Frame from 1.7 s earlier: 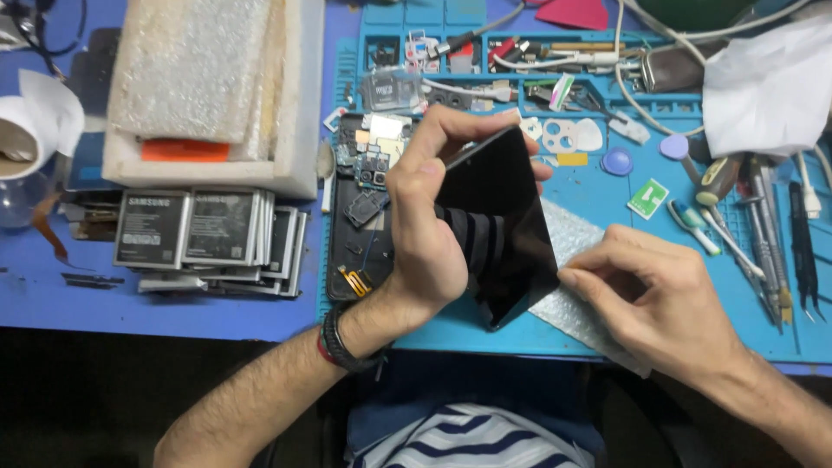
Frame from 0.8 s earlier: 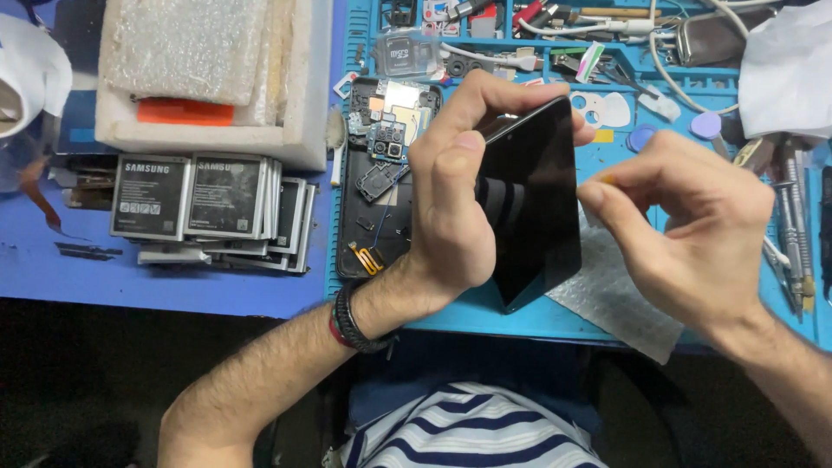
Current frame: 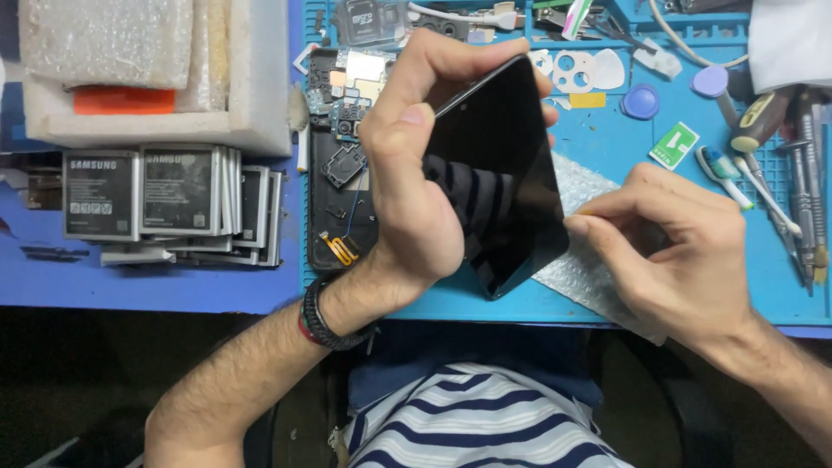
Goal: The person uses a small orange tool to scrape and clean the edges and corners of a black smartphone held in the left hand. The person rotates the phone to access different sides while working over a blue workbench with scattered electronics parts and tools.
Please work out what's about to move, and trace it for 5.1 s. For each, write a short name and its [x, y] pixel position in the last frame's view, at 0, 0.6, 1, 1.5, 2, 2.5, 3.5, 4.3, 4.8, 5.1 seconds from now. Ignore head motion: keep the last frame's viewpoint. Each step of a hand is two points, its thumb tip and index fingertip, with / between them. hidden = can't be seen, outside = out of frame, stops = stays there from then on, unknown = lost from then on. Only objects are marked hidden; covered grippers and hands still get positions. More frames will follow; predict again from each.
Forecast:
black smartphone: [498, 177] [508, 185] [514, 190] [515, 184] [513, 182] [512, 184] [511, 187] [511, 185] [516, 188] [507, 186]
small metal blade tool with orange grip: [580, 220] [587, 106] [596, 78] [736, 93] [598, 138] [605, 102] [608, 102] [598, 205] [596, 181] [596, 197]
left hand: [428, 111]/[512, 68] [437, 120]/[530, 71] [440, 125]/[538, 75] [444, 115]/[545, 76] [445, 114]/[540, 63] [440, 113]/[538, 81] [439, 116]/[541, 84] [444, 122]/[532, 86] [446, 121]/[531, 93] [440, 116]/[530, 89]
right hand: [574, 211]/[580, 225] [568, 81]/[594, 118] [576, 45]/[596, 71] [783, 28]/[738, 54] [583, 113]/[598, 141] [589, 73]/[606, 94] [585, 85]/[612, 110] [578, 200]/[593, 215] [580, 165]/[595, 185] [586, 184]/[595, 204]

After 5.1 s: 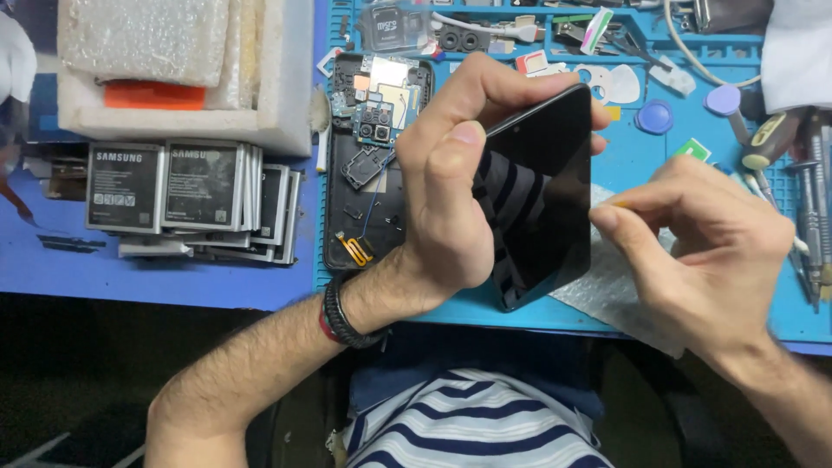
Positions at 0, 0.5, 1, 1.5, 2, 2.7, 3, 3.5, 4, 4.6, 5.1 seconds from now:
black smartphone: [534, 195] [543, 199] [542, 201] [536, 192] [535, 192] [539, 200] stops
small metal blade tool with orange grip: [611, 209] [627, 140] [620, 148] [607, 239] [604, 266] [604, 163] [614, 131] [625, 125] [617, 248] [610, 275] [612, 251]
left hand: [476, 125]/[559, 103] [485, 134]/[567, 101] [483, 132]/[560, 103] [478, 127]/[554, 99] [471, 123]/[544, 99] [474, 120]/[542, 107] [480, 129]/[558, 102] [492, 137]/[570, 114] [493, 135]/[582, 112] [481, 138]/[554, 110] [483, 124]/[554, 110]
right hand: [602, 196]/[610, 216] [609, 113]/[624, 140] [609, 122]/[621, 151] [595, 233]/[605, 250] [592, 268]/[599, 278] [591, 140]/[602, 167] [602, 102]/[622, 136] [616, 92]/[624, 120] [608, 235]/[621, 262] [598, 278]/[613, 291] [600, 244]/[611, 262]

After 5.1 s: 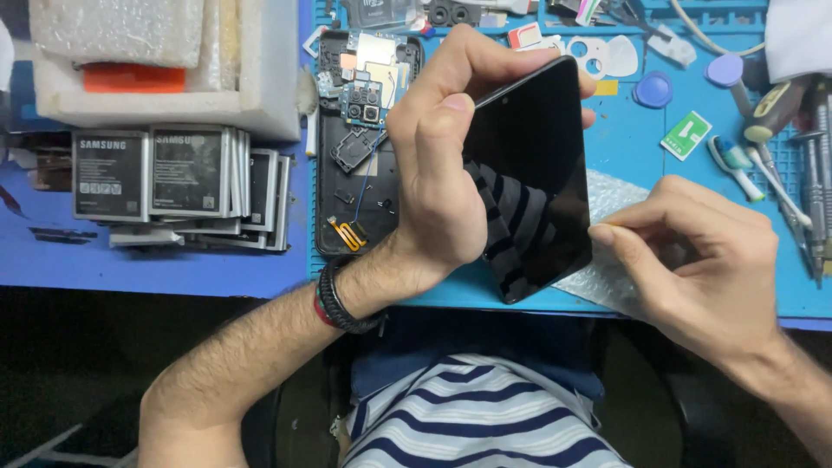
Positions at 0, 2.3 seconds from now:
black smartphone: [530, 178] [547, 195]
small metal blade tool with orange grip: [608, 229] [811, 69]
left hand: [466, 93]/[541, 78] [487, 125]/[608, 86]
right hand: [596, 221]/[607, 239] outside/[829, 44]

